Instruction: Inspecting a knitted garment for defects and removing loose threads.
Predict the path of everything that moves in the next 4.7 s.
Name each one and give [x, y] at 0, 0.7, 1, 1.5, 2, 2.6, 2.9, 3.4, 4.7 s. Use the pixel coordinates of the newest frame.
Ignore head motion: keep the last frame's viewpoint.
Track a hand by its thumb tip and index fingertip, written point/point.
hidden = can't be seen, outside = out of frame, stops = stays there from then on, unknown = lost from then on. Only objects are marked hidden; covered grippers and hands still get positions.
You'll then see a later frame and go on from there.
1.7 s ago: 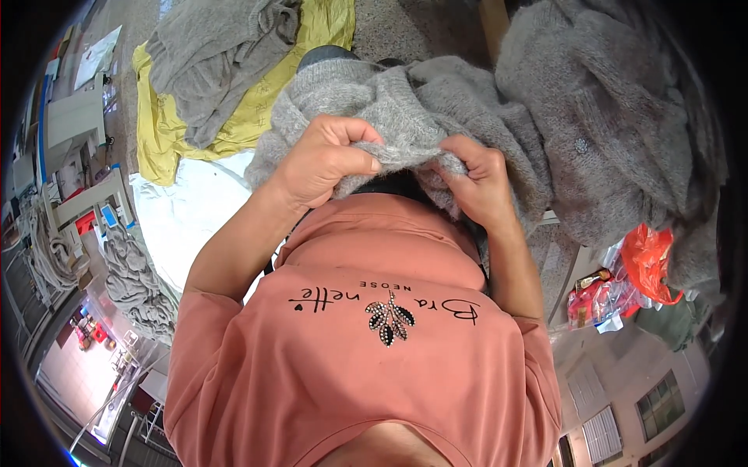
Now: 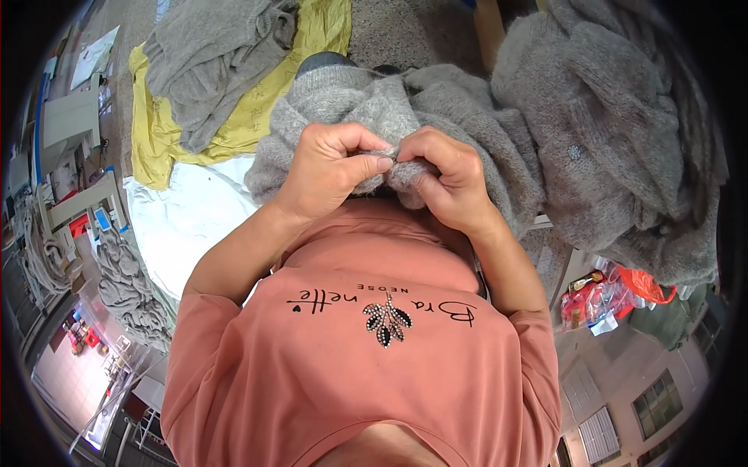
grey fuzzy knitted cardigan: [397, 123] [398, 123] [399, 124] [397, 123] [406, 121] [398, 125] [401, 127] [399, 127] [343, 123]
left hand: [386, 163]/[392, 155] [379, 167]/[385, 163] [383, 168]/[387, 164] [383, 172]/[385, 169] [370, 157]/[373, 152] [366, 183]/[374, 177] [375, 157]/[378, 156] [282, 97]/[298, 80] [380, 174]/[383, 169]
right hand: [416, 171]/[405, 156] [410, 182]/[406, 166] [429, 182]/[416, 163] [422, 187]/[412, 168] [447, 173]/[444, 155] [394, 188]/[397, 179] [409, 174]/[421, 152] [451, 167]/[441, 149] [413, 180]/[396, 167]

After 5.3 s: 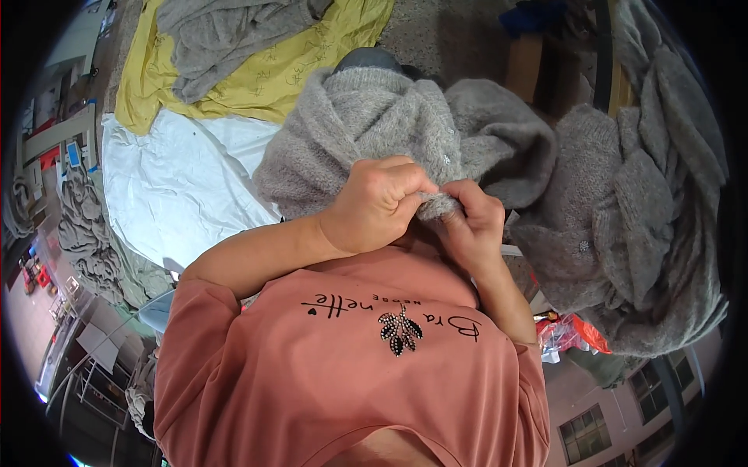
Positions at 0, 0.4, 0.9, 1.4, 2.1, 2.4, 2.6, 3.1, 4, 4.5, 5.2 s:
grey fuzzy knitted cardigan: [397, 140] [416, 146] [428, 153] [428, 160] [434, 156] [464, 229] [487, 227] [413, 169] [441, 104] hidden [407, 47]
left hand: [417, 193]/[429, 190] [438, 199]/[450, 198] [445, 217]/[460, 217] [439, 243]/[455, 249] [435, 225]/[426, 225] [438, 335]/[432, 330] [442, 272]/[445, 268] [365, 211]/[369, 201] unknown
right hand: [443, 208]/[440, 197] [460, 217]/[464, 207] [471, 222]/[473, 209] [459, 243]/[470, 232] [486, 218]/[487, 199] [586, 317]/[604, 298] [584, 372]/[595, 361] [478, 271]/[474, 261] [455, 188]/[460, 174] [458, 211]/[463, 193] [439, 218]/[445, 211]

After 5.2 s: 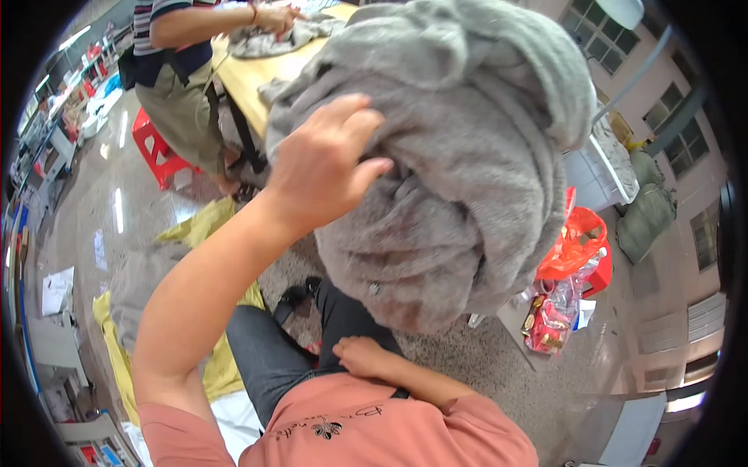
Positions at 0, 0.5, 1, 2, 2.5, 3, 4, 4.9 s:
grey fuzzy knitted cardigan: [479, 58] [534, 70] [380, 23] [202, 339] [309, 395] [311, 372] [301, 379] [321, 368]
left hand: [379, 162]/[374, 122] [480, 28]/[484, 31] unknown
right hand: [342, 363]/[343, 356] [348, 361]/[348, 354] [339, 363]/[331, 340] [330, 368]/[289, 302] [356, 353]/[346, 333] [435, 398]/[421, 401] [398, 443]/[403, 425] [513, 325]/[530, 289]

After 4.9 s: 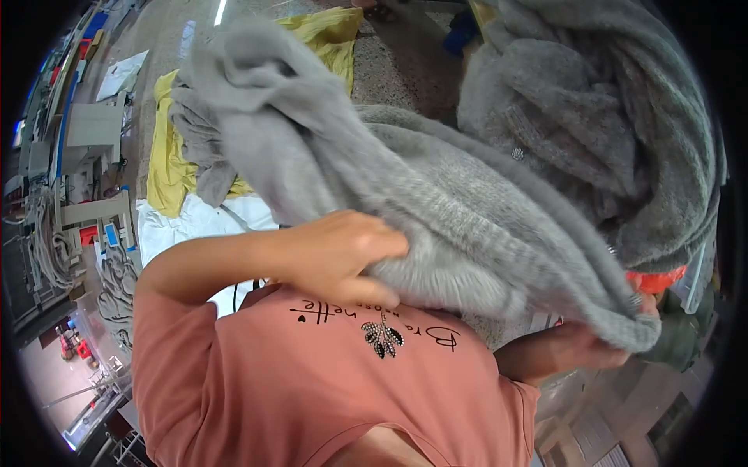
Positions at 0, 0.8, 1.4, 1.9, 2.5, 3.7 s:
grey fuzzy knitted cardigan: [409, 204] [366, 164] [339, 184] [353, 186] [334, 171] [328, 156]
left hand: [380, 292]/[391, 253] [287, 93]/[280, 95] [277, 194]/[280, 190] [331, 124]/[329, 99] [261, 91]/[271, 82] [396, 200]/[406, 196]
right hand: [620, 312]/[646, 292] [442, 240]/[443, 232] [449, 244]/[447, 232] [451, 240]/[452, 229] [453, 247]/[449, 236] [416, 201]/[408, 188]

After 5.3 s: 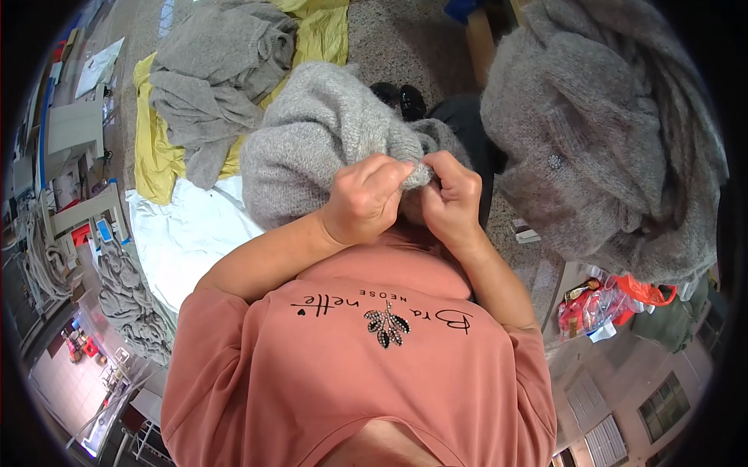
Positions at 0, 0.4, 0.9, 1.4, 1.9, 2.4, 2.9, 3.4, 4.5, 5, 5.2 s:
grey fuzzy knitted cardigan: [333, 146] [340, 146] [345, 142] [334, 139] [332, 139] [331, 140] [334, 138] [356, 164] [358, 150] [341, 142] [335, 142]
left hand: [388, 177]/[409, 167] [409, 152]/[409, 146] [384, 165]/[391, 159] [434, 180]/[429, 184] [413, 186]/[420, 178] [404, 187]/[412, 181] [398, 185]/[407, 182] [386, 156]/[383, 147] [346, 136]/[352, 126] [442, 187]/[432, 196] [430, 189]/[425, 195]
right hand: [425, 173]/[423, 166] [501, 174]/[504, 164] [474, 200]/[460, 175] [437, 223]/[434, 217] [441, 191]/[429, 180] [427, 192]/[420, 179] [436, 195]/[423, 177] [488, 210]/[483, 185] [465, 185]/[448, 167] [449, 221]/[439, 206] [452, 211]/[441, 201]

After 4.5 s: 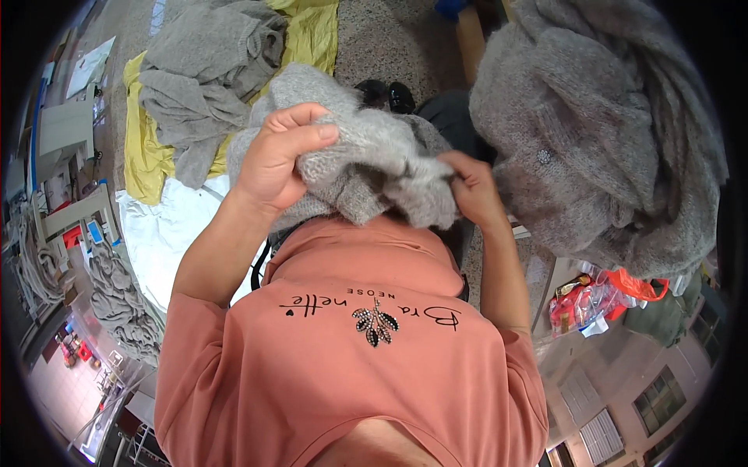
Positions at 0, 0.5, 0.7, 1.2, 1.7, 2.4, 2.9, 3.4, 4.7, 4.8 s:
grey fuzzy knitted cardigan: [345, 146] [327, 138] [321, 138] [320, 133] [318, 133] [320, 135] [318, 133] [324, 133] [349, 152] [346, 153]
left hand: [332, 131]/[337, 122] [429, 183]/[419, 192] [417, 184]/[411, 191] [397, 187]/[400, 182] [392, 184]/[400, 180] [396, 174]/[403, 173] [385, 174]/[391, 165] [395, 187]/[393, 186] [298, 155]/[303, 142] [326, 155]/[328, 144]
right hand: [454, 181]/[436, 163] [436, 217]/[426, 202] [440, 207]/[428, 196] [427, 191]/[418, 179] [417, 194]/[410, 184] [434, 177]/[418, 160] [451, 199]/[444, 166] [419, 167]/[423, 172] [464, 163]/[452, 144] [508, 172]/[499, 153]

